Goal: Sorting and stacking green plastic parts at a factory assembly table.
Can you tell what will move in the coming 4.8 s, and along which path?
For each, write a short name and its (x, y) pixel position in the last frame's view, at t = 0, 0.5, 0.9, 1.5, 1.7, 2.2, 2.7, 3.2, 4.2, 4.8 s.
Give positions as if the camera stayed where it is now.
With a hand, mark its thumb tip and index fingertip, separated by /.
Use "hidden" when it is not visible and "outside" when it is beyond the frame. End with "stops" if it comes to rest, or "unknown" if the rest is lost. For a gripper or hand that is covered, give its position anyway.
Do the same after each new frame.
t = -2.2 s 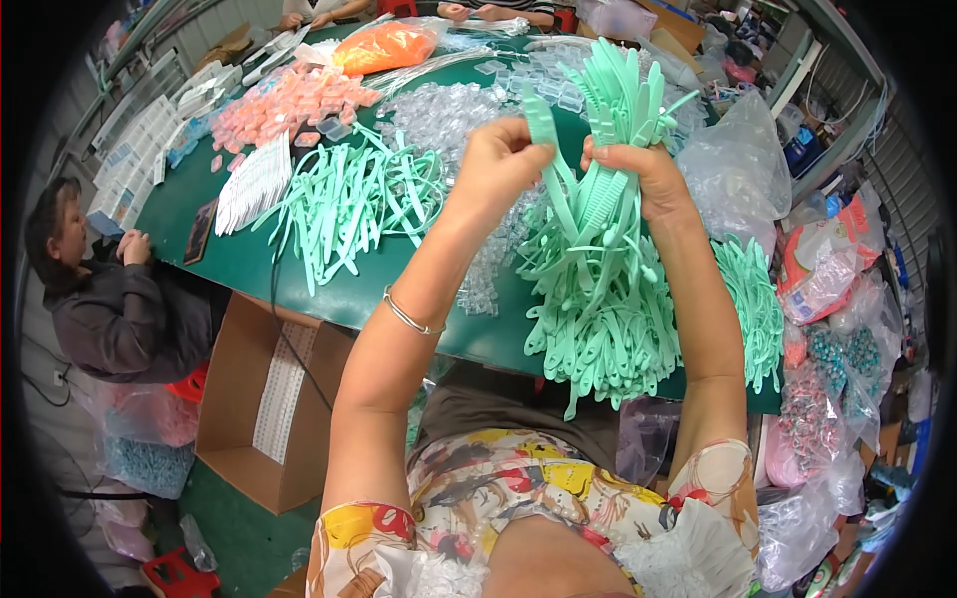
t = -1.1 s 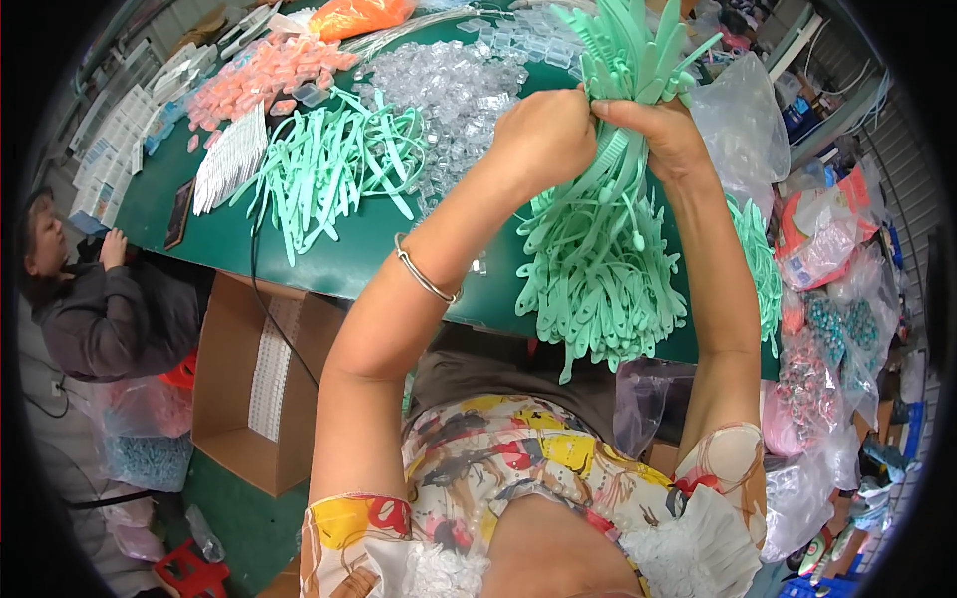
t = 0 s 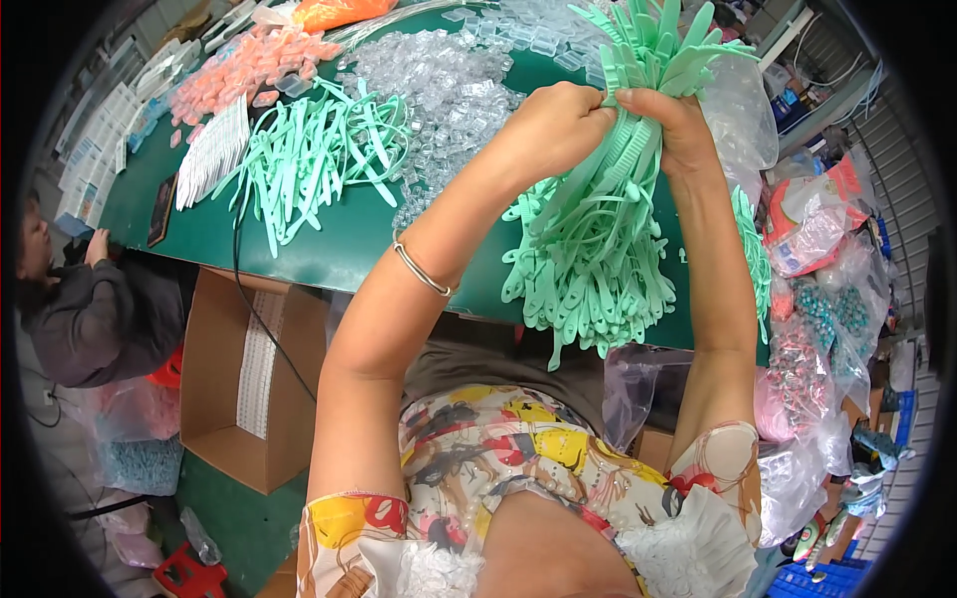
bundle of green plastic straps: (634, 135) (727, 137) (760, 131) (762, 194) (756, 242) (600, 221) (602, 225) (602, 224) (602, 222) (595, 227)
small clear plastic buckle: hidden hidden hidden hidden hidden (466, 254) (485, 262) (495, 253) (559, 165) hidden
left hand: (612, 108)/(588, 124) (533, 206)/(534, 197) (543, 234)/(543, 219) (544, 216)/(546, 196) (485, 216)/(487, 201) (466, 262)/(465, 246) (473, 266)/(476, 252) (487, 255)/(491, 242) (551, 172)/(558, 150) (547, 175)/(563, 163)
right hand: (626, 91)/(624, 69) (758, 84)/(731, 67) (804, 79)/(783, 58) (806, 128)/(789, 106) (791, 181)/(768, 154) (584, 191)/(572, 162) (589, 191)/(578, 163) (590, 193)/(580, 159) (590, 193)/(576, 159) (589, 196)/(572, 162)

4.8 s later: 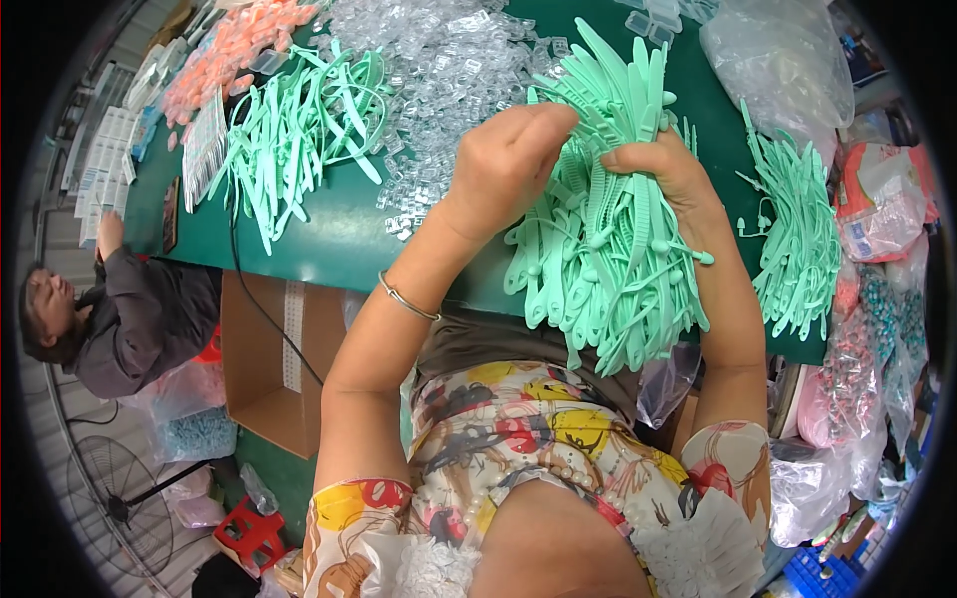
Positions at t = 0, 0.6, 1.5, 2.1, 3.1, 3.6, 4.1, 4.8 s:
left hand: (552, 132)/(570, 117) (563, 137)/(565, 97) (568, 141)/(560, 134) (573, 148)/(571, 152) (564, 144)/(569, 154) (556, 145)/(556, 160) (577, 153)/(568, 170) (584, 141)/(577, 170)
right hand: (612, 158)/(590, 108) (611, 156)/(591, 103) (612, 156)/(597, 126) (607, 153)/(594, 115) (601, 162)/(595, 124) (592, 163)/(588, 135) (593, 166)/(587, 138) (590, 167)/(585, 128)

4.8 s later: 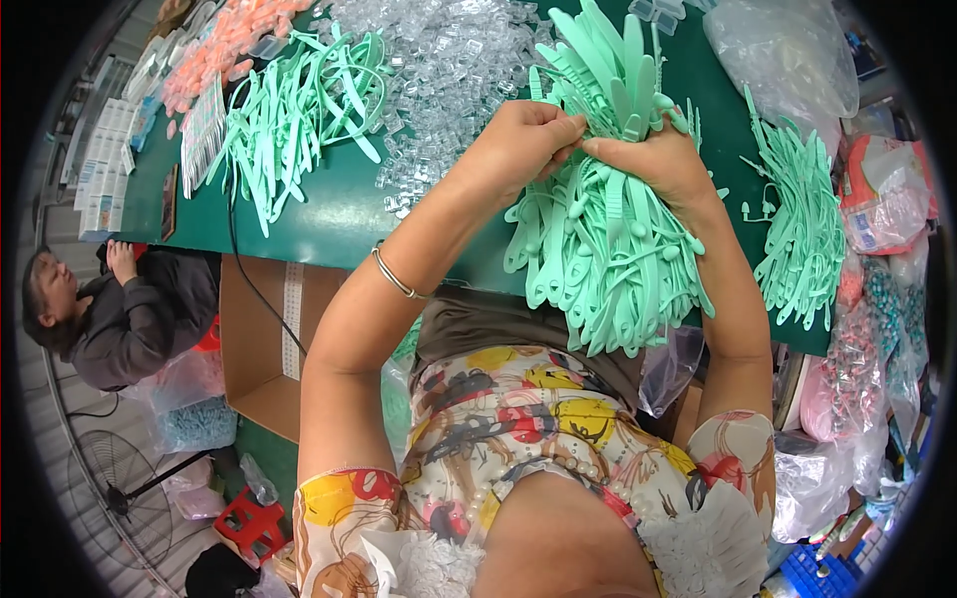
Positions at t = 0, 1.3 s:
left hand: (586, 119)/(579, 148) (594, 119)/(585, 124)

